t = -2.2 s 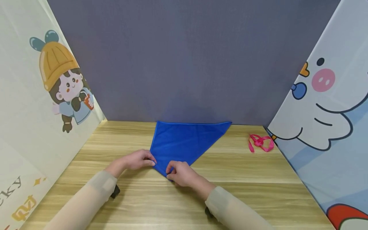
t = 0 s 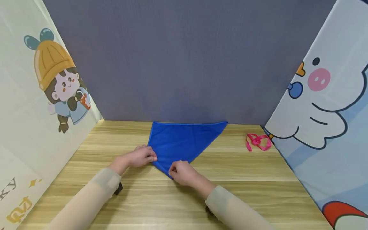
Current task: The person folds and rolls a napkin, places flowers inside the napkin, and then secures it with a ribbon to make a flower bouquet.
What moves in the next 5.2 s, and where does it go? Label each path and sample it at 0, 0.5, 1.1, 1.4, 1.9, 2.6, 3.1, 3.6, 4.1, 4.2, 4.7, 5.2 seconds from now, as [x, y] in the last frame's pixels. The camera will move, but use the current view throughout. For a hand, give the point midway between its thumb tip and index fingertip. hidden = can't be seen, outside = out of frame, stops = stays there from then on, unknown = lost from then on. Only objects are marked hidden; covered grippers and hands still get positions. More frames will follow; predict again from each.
blue cloth napkin: [178, 143] [179, 143] [177, 143] [177, 144] [174, 148] [171, 154] stops
left hand: [157, 162] [159, 162] [156, 166] [157, 167] [155, 174] [153, 184] [155, 178] [157, 177] [158, 179] [158, 179] [157, 179] [156, 181]
right hand: [170, 176] [171, 175] [168, 179] [167, 181] [166, 189] [168, 199] [172, 195] [172, 194] [170, 193] stops

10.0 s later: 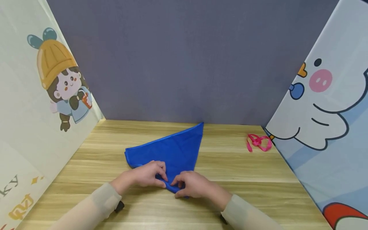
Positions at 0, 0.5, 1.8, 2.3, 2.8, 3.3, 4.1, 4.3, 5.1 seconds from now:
left hand: [167, 187] [163, 183] [163, 179] [163, 182] [162, 179] [162, 176] [162, 180] [164, 181] [173, 187]
right hand: [174, 194] [177, 190] [178, 187] [178, 191] [180, 185] [182, 183] [181, 185] [182, 186] [184, 189]

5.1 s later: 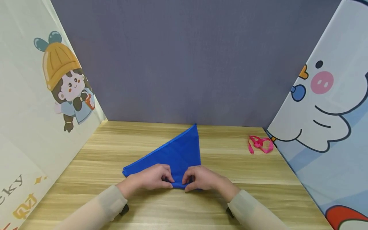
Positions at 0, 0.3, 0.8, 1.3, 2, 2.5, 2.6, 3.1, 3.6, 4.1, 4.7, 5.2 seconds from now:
left hand: [174, 188] [174, 185] [173, 180] [174, 180] [172, 184] [172, 179] [172, 177] [172, 172] [172, 176] [172, 179] [176, 179] [174, 176]
right hand: [185, 190] [185, 185] [187, 182] [186, 181] [186, 185] [187, 180] [187, 179] [187, 176] [187, 178] [185, 181] [191, 181] [193, 177]

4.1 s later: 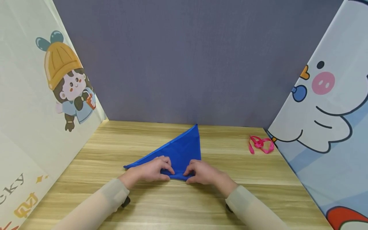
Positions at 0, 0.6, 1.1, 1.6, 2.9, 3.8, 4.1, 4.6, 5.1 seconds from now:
blue cloth napkin: [178, 157] [181, 158] [181, 158] [181, 158] [182, 158] [186, 158] stops
left hand: [173, 179] [176, 179] [174, 175] [173, 174] [178, 177] [180, 171] [180, 173] [182, 177] [182, 178]
right hand: [186, 181] [192, 181] [193, 177] [192, 175] [189, 179] [193, 172] [193, 174] [191, 174] [191, 178]

